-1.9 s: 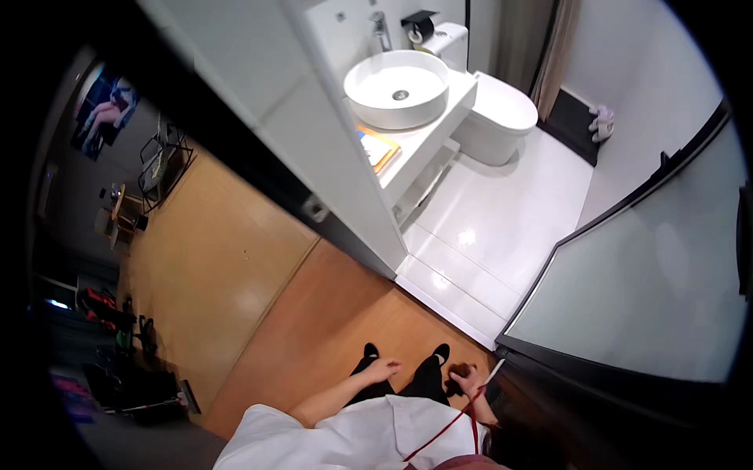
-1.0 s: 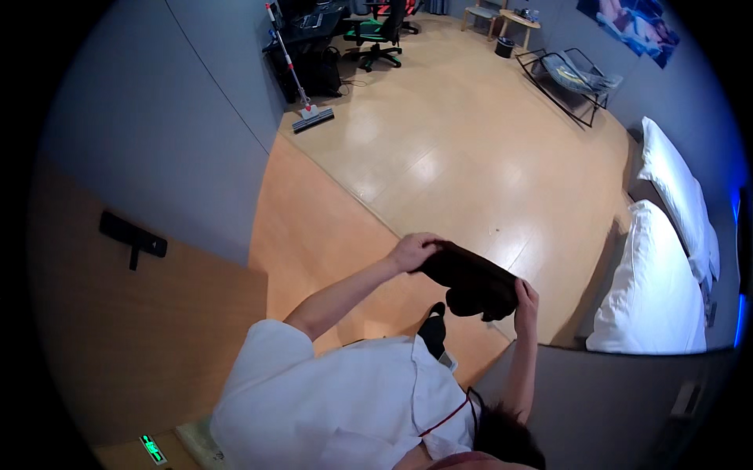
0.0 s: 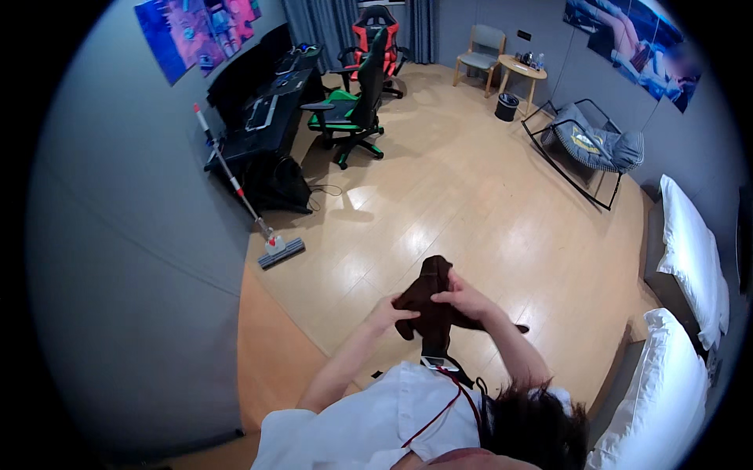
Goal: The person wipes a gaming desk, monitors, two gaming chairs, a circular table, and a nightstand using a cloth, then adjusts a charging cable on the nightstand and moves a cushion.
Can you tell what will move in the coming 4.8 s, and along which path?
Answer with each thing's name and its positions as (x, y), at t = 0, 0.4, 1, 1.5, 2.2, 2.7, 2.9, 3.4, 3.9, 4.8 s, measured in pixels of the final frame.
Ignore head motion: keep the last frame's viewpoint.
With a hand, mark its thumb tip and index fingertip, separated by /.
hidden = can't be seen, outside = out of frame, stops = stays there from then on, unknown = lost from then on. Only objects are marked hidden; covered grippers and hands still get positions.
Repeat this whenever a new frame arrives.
brown cleaning cloth: (431, 301) (375, 164) (344, 112) (280, 103) (231, 144) (281, 130) (270, 113) (284, 98) (348, 103) (352, 124)
green and black gaming chair: (353, 108) (353, 108) (353, 108) (353, 108) (353, 108) (353, 108) (353, 108) (353, 108) (353, 108) (373, 101)
left hand: (417, 313)/(418, 300) (360, 153)/(356, 146) (319, 120)/(314, 126) (274, 137)/(267, 149) (253, 145)/(254, 148) (254, 144)/(255, 149) (255, 143)/(254, 151) (259, 138)/(254, 147) (317, 110)/(309, 121) (327, 114)/(318, 126)
right hand: (435, 298)/(431, 270) (410, 175)/(406, 171) (349, 102)/(340, 108) (284, 95)/(281, 96) (239, 141)/(230, 142) (289, 121)/(282, 126) (278, 108)/(266, 110) (295, 95)/(285, 95) (348, 99)/(347, 102) (353, 122)/(351, 125)

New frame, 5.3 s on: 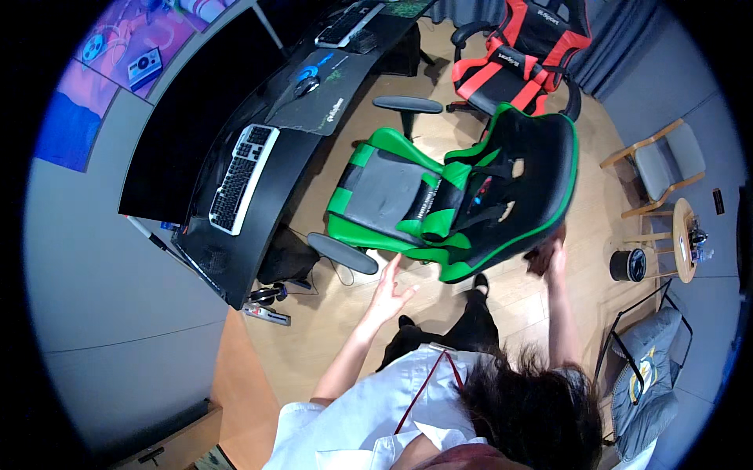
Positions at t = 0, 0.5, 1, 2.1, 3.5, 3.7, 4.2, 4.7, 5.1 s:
brown cleaning cloth: (542, 254) (512, 203) (526, 129) (377, 54) (283, 103) (313, 109) (313, 78) (319, 76) (295, 96)
green and black gaming chair: (453, 200) (456, 180) (434, 229) (373, 118) stops
black wired computer mouse: (306, 86) (306, 86) (306, 86) (315, 86) (267, 119) (281, 109) hidden hidden hidden
left hand: (416, 289)/(396, 255) (446, 297)/(440, 283) (412, 342)/(405, 322) (315, 96)/(303, 85) (282, 114)/(266, 132) (292, 109)/(275, 121) (307, 130)/(293, 137) (314, 108)/(294, 113) (327, 116)/(312, 127)
right hand: (550, 244)/(547, 233) (514, 207)/(496, 183) (530, 124)/(519, 126) (372, 51)/(368, 57) (291, 105)/(279, 107) (318, 110)/(309, 117) (316, 75)/(309, 75) (329, 80)/(316, 77) (314, 94)/(301, 95)

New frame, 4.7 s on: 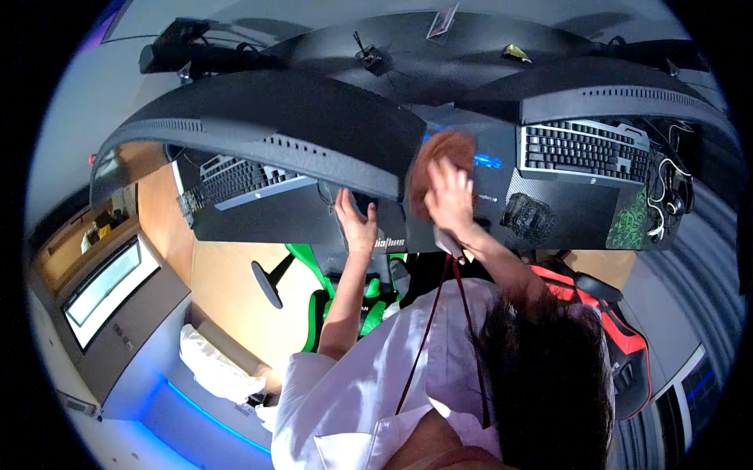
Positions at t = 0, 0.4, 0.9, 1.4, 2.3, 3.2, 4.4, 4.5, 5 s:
brown cleaning cloth: (439, 164) (376, 161) (467, 256) (473, 245) (449, 165) (549, 221) (656, 251) (662, 239) (682, 238)
black wired computer mouse: hidden hidden (356, 151) (387, 168) (373, 171) stops
square glass ashtray: (528, 217) (528, 217) (528, 217) (528, 217) (528, 217) hidden (610, 202) (612, 199) (624, 206)
left hand: (372, 205)/(346, 186) (379, 214)/(357, 198) (365, 168)/(334, 155) (384, 177)/(397, 170) (375, 204)/(349, 191) (518, 213)/(518, 201) (609, 208)/(607, 203) (610, 207)/(609, 202) (673, 234)/(667, 215)
right hand: (434, 192)/(434, 163) (393, 193)/(379, 175) (483, 252)/(472, 237) (488, 239)/(479, 227) (452, 198)/(450, 167) (545, 252)/(537, 232) (661, 257)/(664, 243) (662, 251)/(666, 239) (679, 252)/(685, 243)

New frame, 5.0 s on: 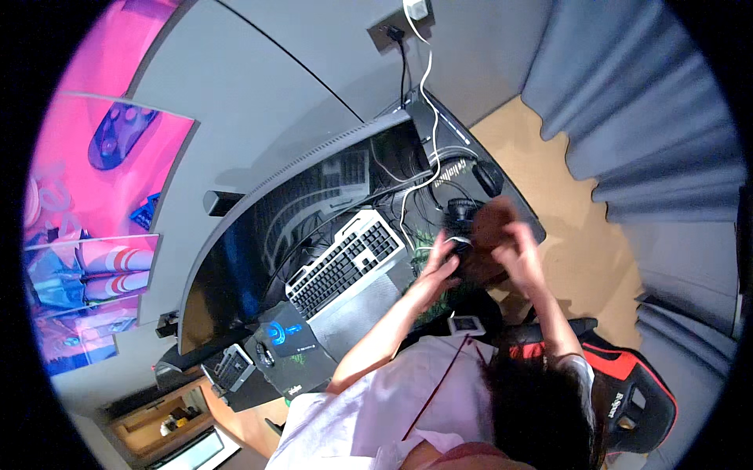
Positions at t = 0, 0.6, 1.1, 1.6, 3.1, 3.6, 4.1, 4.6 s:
brown cleaning cloth: (488, 237) (391, 304) (456, 306) (421, 383) (323, 362) (342, 322) (355, 319) (365, 319)
white charger with cable: (433, 141) (429, 111) (486, 169) (388, 321) (254, 343) (274, 278) (302, 274) (311, 276)
black over-ear headphones: (471, 190) (471, 190) (471, 190) (471, 190) (536, 173) (597, 216) (531, 230) (529, 227)
left hand: (449, 259)/(449, 240) (358, 298)/(385, 289) (450, 306)/(420, 260) (372, 358)/(358, 329) (248, 361)/(264, 344) (292, 283)/(314, 286) (334, 273)/(340, 278) (345, 272)/(347, 278)
right hand: (504, 253)/(505, 234) (404, 14)/(424, 5) (492, 167)/(505, 142) (424, 343)/(417, 318) (585, 156)/(572, 156) (624, 208)/(612, 213) (537, 233)/(533, 235) (531, 231)/(525, 235)

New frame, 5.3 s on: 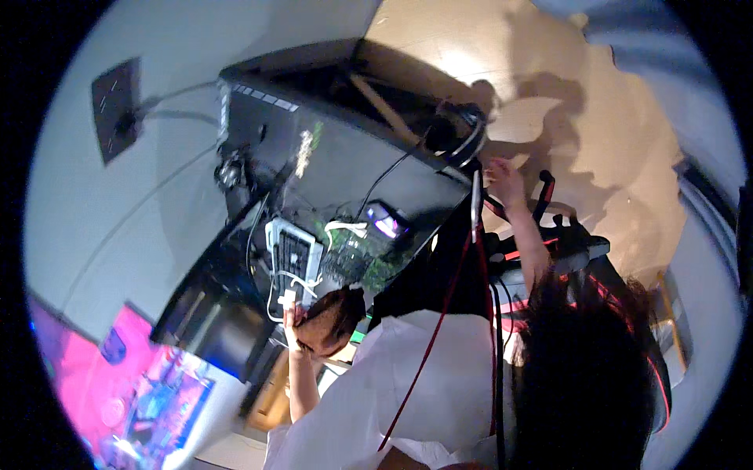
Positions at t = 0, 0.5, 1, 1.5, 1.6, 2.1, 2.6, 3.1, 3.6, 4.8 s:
brown cleaning cloth: (331, 322) (341, 327) (372, 331) (372, 242) (341, 188) (249, 107) (162, 256) (234, 315) (309, 315) (323, 305)
white charger with cable: (288, 296) (285, 326) (285, 374) (333, 275) (336, 268) (292, 337) (312, 374) (357, 386) (386, 387) (377, 377)
left hand: (288, 308)/(293, 304) (293, 339)/(304, 342) (287, 383)/(279, 373) (355, 276)/(333, 259) (359, 270)/(343, 257) (294, 342)/(289, 338) (307, 378)/(306, 373) (354, 388)/(355, 383) (384, 387)/(385, 383) (376, 379)/(378, 375)
right hand: (491, 161)/(490, 159) (358, 325)/(345, 308) (354, 358)/(345, 339) (347, 286)/(336, 240) (335, 223)/(310, 188) (273, 131)/(248, 124) (176, 267)/(133, 245) (249, 308)/(240, 319) (306, 318)/(299, 316) (313, 313)/(313, 304)

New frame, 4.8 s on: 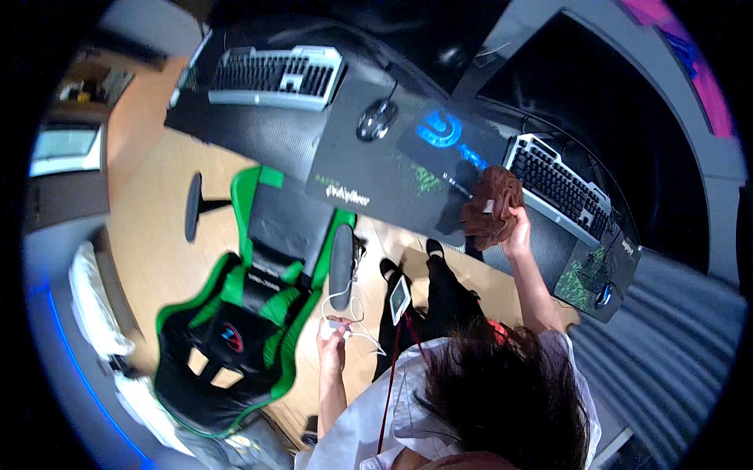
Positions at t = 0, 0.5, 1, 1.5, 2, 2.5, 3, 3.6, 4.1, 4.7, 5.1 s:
brown cleaning cloth: (492, 207) (586, 82) outside outside (468, 48) (459, 45) outside (488, 189) (432, 163) (424, 136) (420, 104)
white charger with cable: (339, 323) (324, 261) (309, 242) (317, 233) (322, 242) (322, 259) (325, 246) (318, 277) (329, 272) (341, 263) (341, 259)
left hand: (342, 326)/(337, 319) (330, 262)/(325, 254) (314, 241)/(307, 234) (324, 231)/(319, 226) (329, 242)/(324, 237) (332, 265)/(326, 260) (335, 252)/(329, 241) (326, 280)/(321, 270) (341, 278)/(336, 270) (353, 272)/(348, 264) (354, 268)/(349, 261)
right hand: (509, 205)/(501, 194) (641, 125)/(613, 85) outside (633, 79)/(607, 73) (458, 52)/(461, 43) (457, 31)/(471, 33) outside (526, 186)/(517, 171) (452, 121)/(468, 117) (436, 71)/(446, 62) (444, 53)/(443, 41)

